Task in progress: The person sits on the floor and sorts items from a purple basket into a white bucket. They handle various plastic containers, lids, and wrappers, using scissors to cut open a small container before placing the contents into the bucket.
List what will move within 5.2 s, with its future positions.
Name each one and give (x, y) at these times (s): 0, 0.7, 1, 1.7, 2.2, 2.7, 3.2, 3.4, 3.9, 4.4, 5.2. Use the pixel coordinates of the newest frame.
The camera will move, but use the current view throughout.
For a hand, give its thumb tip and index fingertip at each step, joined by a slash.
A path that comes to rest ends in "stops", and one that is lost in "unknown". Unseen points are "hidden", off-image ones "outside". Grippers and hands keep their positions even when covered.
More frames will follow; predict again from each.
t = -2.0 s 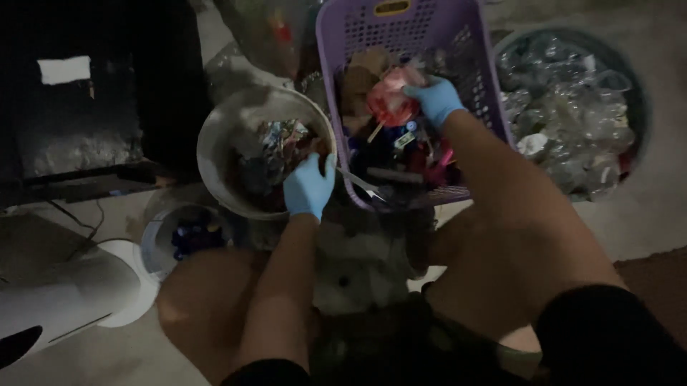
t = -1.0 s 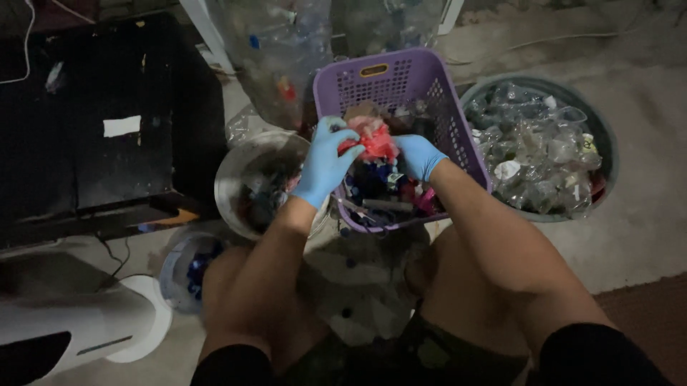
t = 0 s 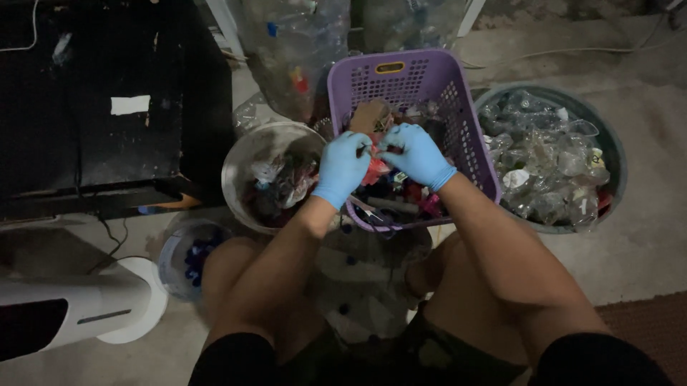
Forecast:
red plastic bag: (375, 164) (380, 168) (372, 156) (378, 151) (376, 144) (375, 141) (373, 135) (378, 133) (393, 146) (392, 141) (362, 134)
clear plastic cup with printed film lid: hidden hidden hidden hidden hidden hidden hidden hidden hidden (396, 137) (370, 140)
drinking straw: hidden hidden hidden hidden hidden hidden hidden (363, 118) (381, 123) (374, 118) hidden
left hand: (369, 150)/(370, 145) (367, 147)/(369, 144) (350, 133)/(350, 131) (359, 140)/(356, 137) (346, 135)/(345, 133) (339, 123)/(337, 121) (338, 120)/(334, 113) (375, 148)/(354, 127) (384, 151)/(361, 156) (370, 140)/(350, 144) (362, 160)/(343, 132)
right hand: (380, 156)/(380, 150) (383, 147)/(383, 143) (387, 140)/(385, 136) (387, 140)/(389, 133) (400, 124)/(397, 120) (410, 121)/(405, 116) (406, 123)/(405, 119) (402, 123)/(401, 120) (414, 115)/(417, 114) (421, 109)/(422, 109) (393, 136)/(381, 125)

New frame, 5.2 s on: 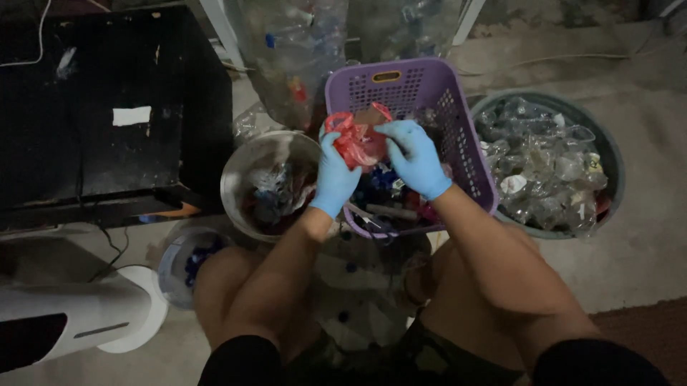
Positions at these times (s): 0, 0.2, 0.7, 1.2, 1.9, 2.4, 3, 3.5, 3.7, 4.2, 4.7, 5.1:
red plastic bag: (355, 137) (359, 140) (356, 138) (367, 153) (372, 151) (283, 152) (280, 196) stops
clear plastic cup with printed film lid: (366, 145) (365, 143) (374, 139) (378, 157) (395, 131) (411, 127) (370, 160) (374, 162) (376, 155) (355, 163) (360, 157) (365, 154)
drinking straw: hidden hidden hidden hidden (412, 105) (430, 97) (367, 136) (325, 129) (275, 128) hidden hidden hidden
left hand: (359, 164)/(339, 137) (356, 161)/(336, 140) (367, 161)/(338, 137) (359, 167)/(363, 136) (347, 155)/(352, 140) (288, 158)/(273, 141) (355, 154)/(345, 132) (315, 118)/(317, 116) (278, 133)/(278, 130) (374, 193)/(353, 139) (375, 180)/(355, 146) (365, 175)/(355, 153)
right hand: (388, 140)/(376, 129) (385, 137)/(384, 133) (373, 158)/(384, 120) (363, 182)/(370, 124) (387, 159)/(396, 121) (412, 148)/(424, 101) (364, 191)/(375, 149) (368, 188)/(373, 144) (370, 183)/(377, 141) (350, 193)/(350, 142) (345, 178)/(360, 141) (349, 169)/(373, 150)

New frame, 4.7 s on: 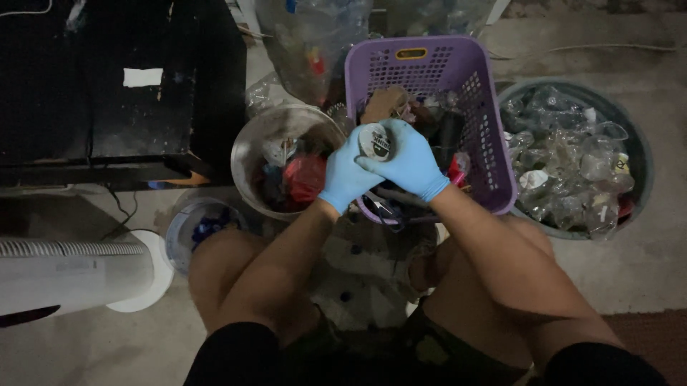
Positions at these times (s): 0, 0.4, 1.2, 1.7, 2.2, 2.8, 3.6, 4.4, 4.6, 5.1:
clear plastic cup with printed film lid: (376, 143) (382, 139) (355, 131) (343, 124) (339, 127) (339, 131) (340, 136) (342, 148) (321, 121) (320, 118)
dark-handled scissors: (382, 206) (382, 206) (382, 206) (375, 197) (401, 157) (391, 158) (392, 159) (407, 160) (398, 161) (374, 196)
left hand: (390, 167)/(372, 129) (379, 161)/(370, 137) (368, 138)/(342, 113) (367, 136)/(342, 105) (357, 137)/(344, 114) (355, 138)/(340, 131) (353, 140)/(338, 134) (355, 149)/(327, 155) (339, 142)/(325, 97) (337, 130)/(322, 100)
right hand: (359, 164)/(377, 125) (364, 155)/(391, 136) (384, 136)/(387, 138) (384, 210)/(387, 204) (405, 175)/(400, 160) (394, 164)/(383, 161) (398, 160)/(392, 161) (410, 158)/(403, 157) (406, 174)/(405, 154) (392, 208)/(386, 200)

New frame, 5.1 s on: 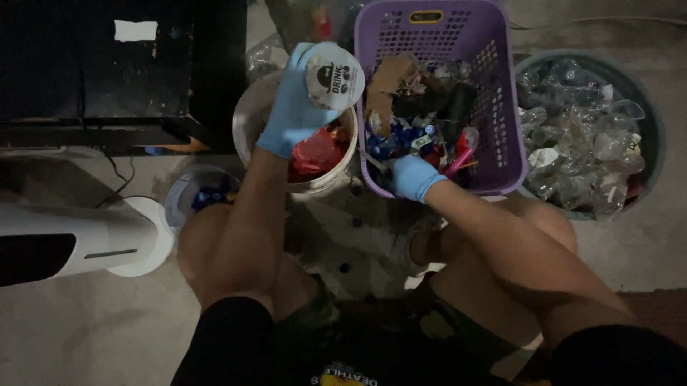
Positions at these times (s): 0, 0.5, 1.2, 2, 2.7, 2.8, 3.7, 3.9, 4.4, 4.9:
clear plastic cup with printed film lid: (333, 79) (340, 85) (382, 124) (387, 116) (380, 116) (382, 115) (389, 127) (393, 130) (387, 131) (383, 129)
dark-handled scissors: (382, 167) (388, 180) stops
left hand: (350, 93)/(335, 58) (345, 83)/(340, 48) (395, 140)/(394, 102) (386, 113)/(384, 102) (379, 111)/(375, 111) (380, 111)/(373, 110) (391, 126)/(391, 120) (401, 130)/(402, 126) (389, 118)/(388, 117) (386, 120)/(377, 107)
right hand: (398, 182)/(392, 173) (393, 166)/(405, 167) (404, 115)/(401, 112) (413, 115)/(403, 116) (393, 129)/(391, 132) (394, 128)/(391, 130) (376, 150)/(389, 87) (378, 141)/(375, 110) (370, 126)/(378, 110) (362, 144)/(379, 110)

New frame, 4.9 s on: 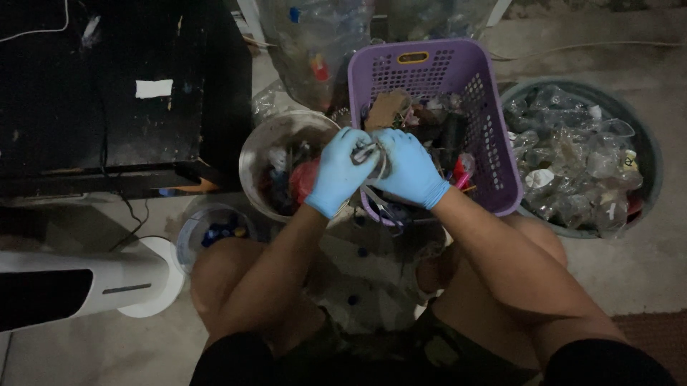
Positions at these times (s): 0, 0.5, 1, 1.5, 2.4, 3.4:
left hand: (377, 152)/(368, 142) (367, 142)/(364, 142) (374, 153)/(375, 152) (378, 156)/(373, 153) (368, 144)/(366, 142) (369, 144)/(367, 140)
right hand: (358, 175)/(371, 144) (365, 173)/(370, 136) (363, 192)/(358, 143) stops

